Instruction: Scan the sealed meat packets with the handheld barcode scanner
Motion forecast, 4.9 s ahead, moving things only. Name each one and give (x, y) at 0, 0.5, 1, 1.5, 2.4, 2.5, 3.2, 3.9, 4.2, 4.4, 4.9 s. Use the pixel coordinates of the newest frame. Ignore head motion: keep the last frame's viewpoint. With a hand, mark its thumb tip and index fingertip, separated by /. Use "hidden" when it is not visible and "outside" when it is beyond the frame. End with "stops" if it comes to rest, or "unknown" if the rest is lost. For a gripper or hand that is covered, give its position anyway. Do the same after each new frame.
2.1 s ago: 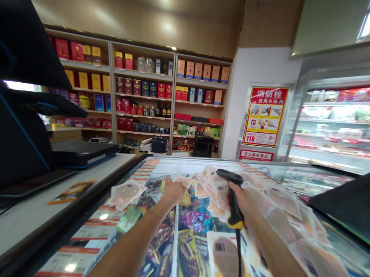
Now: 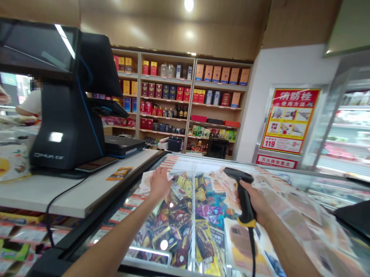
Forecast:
black and yellow barcode scanner: (243, 195) (301, 200) (281, 194) (244, 185) (208, 203) (207, 203) (207, 197) (196, 181) (179, 179) (162, 174) (154, 176)
sealed meat packet: (151, 182) (144, 180) stops
sealed meat packet: (244, 245) (255, 256) (241, 226) (218, 206) (177, 176) (176, 175) (165, 179) (151, 185) stops
left hand: (171, 181)/(169, 170) (283, 273)/(279, 233) (263, 220)/(259, 204) (222, 200)/(213, 189) (170, 171)/(171, 170) (169, 171)/(171, 169) unknown
right hand: (241, 183)/(238, 191) (294, 188)/(289, 190) (277, 183)/(272, 186) (241, 173)/(238, 178) (205, 187)/(201, 202) (204, 188)/(200, 203) (204, 183)/(202, 193) (195, 172)/(193, 177) (180, 172)/(178, 175) (185, 175)/(186, 171) (212, 181)/(219, 174)

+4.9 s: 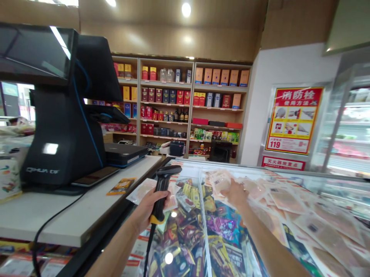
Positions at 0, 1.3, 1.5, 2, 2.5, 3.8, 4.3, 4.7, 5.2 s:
black and yellow barcode scanner: (162, 191) (171, 205) (170, 205) (132, 202) (99, 212) (186, 221) (184, 223) (180, 222) (177, 222)
sealed meat packet: (222, 185) (219, 184) (219, 184) (192, 188) (168, 187) (173, 193) stops
sealed meat packet: (268, 221) (268, 221) (268, 221) (268, 221) (268, 221) (267, 223) (241, 198) (236, 198) (229, 197)
left hand: (169, 189)/(169, 193) (174, 195)/(177, 205) (174, 195)/(177, 205) (139, 190)/(141, 200) (111, 196)/(112, 209) (193, 208)/(194, 226) (189, 210)/(192, 227) (186, 208)/(188, 224) (182, 208)/(184, 222)
right hand: (224, 190)/(230, 182) (226, 185)/(226, 185) (226, 185)/(226, 185) (202, 187)/(201, 186) (181, 184)/(181, 183) (260, 218)/(259, 207) (245, 192)/(244, 191) unknown

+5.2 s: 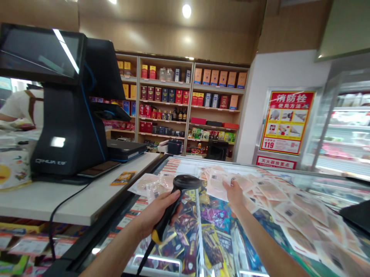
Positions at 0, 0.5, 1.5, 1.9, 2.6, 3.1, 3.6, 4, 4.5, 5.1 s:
black and yellow barcode scanner: (173, 202) (108, 207) (139, 205) (169, 204) (186, 201) (194, 192) (195, 196) (189, 193) (144, 190) (147, 193)
sealed meat packet: (219, 185) (205, 189) (147, 208) stops
sealed meat packet: hidden hidden (244, 204) (242, 205) (227, 189) (227, 187) (227, 188) (224, 187) (182, 191) (170, 198)
left hand: (178, 191)/(180, 203) (120, 193)/(122, 203) (147, 193)/(148, 205) (175, 194)/(177, 208) (191, 190)/(193, 202) (199, 183)/(199, 194) (200, 186)/(200, 195) (194, 183)/(196, 192) (151, 180)/(152, 188) (155, 182)/(155, 191)

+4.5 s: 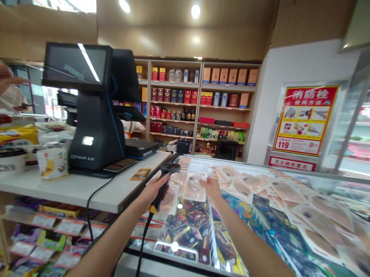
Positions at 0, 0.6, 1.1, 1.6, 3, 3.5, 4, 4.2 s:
black and yellow barcode scanner: (163, 184) (167, 187) (194, 188) (195, 189) (204, 191) (182, 184) (137, 183) (132, 185)
sealed meat packet: (195, 187) (184, 193) stops
sealed meat packet: hidden hidden (265, 198) (261, 195) (240, 183) (227, 178) (184, 174) (177, 173)
left hand: (169, 175)/(170, 183) (173, 177)/(173, 185) (200, 179)/(200, 189) (201, 179)/(202, 190) (210, 181)/(211, 193) (187, 174)/(188, 183) (145, 172)/(145, 183) (140, 172)/(139, 184)
right hand: (202, 180)/(202, 182) (203, 180)/(207, 179) (255, 187)/(258, 189) (251, 194)/(251, 193) (246, 183)/(245, 184) (233, 177)/(234, 177) (192, 170)/(192, 167) (185, 169)/(185, 167)

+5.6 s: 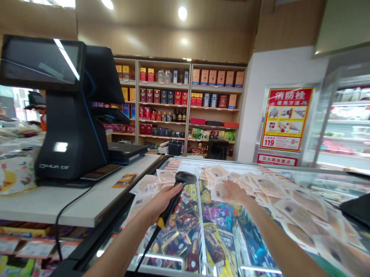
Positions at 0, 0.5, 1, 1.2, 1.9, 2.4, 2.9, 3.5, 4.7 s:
black and yellow barcode scanner: (175, 195) (175, 195) (186, 194) (189, 195) (174, 189) (129, 194) (131, 196) (170, 191) (171, 192)
sealed meat packet: (221, 192) (226, 182) (229, 181) (229, 181) (198, 185) (176, 188) (177, 197) stops
left hand: (181, 184)/(182, 193) (180, 183)/(181, 193) (191, 181)/(193, 194) (194, 182)/(197, 194) (179, 177)/(181, 187) (138, 181)/(139, 190) (139, 182)/(141, 191) (177, 180)/(176, 192) (177, 181)/(177, 192)
right hand: (224, 198)/(222, 182) (231, 181)/(230, 180) unknown

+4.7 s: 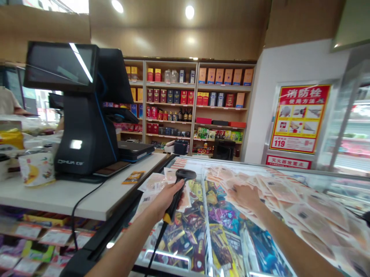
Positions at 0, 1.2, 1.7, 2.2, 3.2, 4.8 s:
black and yellow barcode scanner: (177, 192) (179, 194) (193, 195) (195, 193) (129, 192) (198, 198)
sealed meat packet: (243, 192) (243, 188) (237, 182) (236, 182) (172, 192) (173, 192)
left hand: (184, 180)/(183, 191) (184, 182)/(186, 192) (198, 182)/(200, 194) (200, 180)/(202, 191) (138, 181)/(140, 188) (203, 187)/(206, 200)
right hand: (230, 191)/(234, 192) (246, 183)/(246, 183) (244, 181)/(244, 182) (243, 182)/(244, 182) (182, 189)/(185, 188) unknown

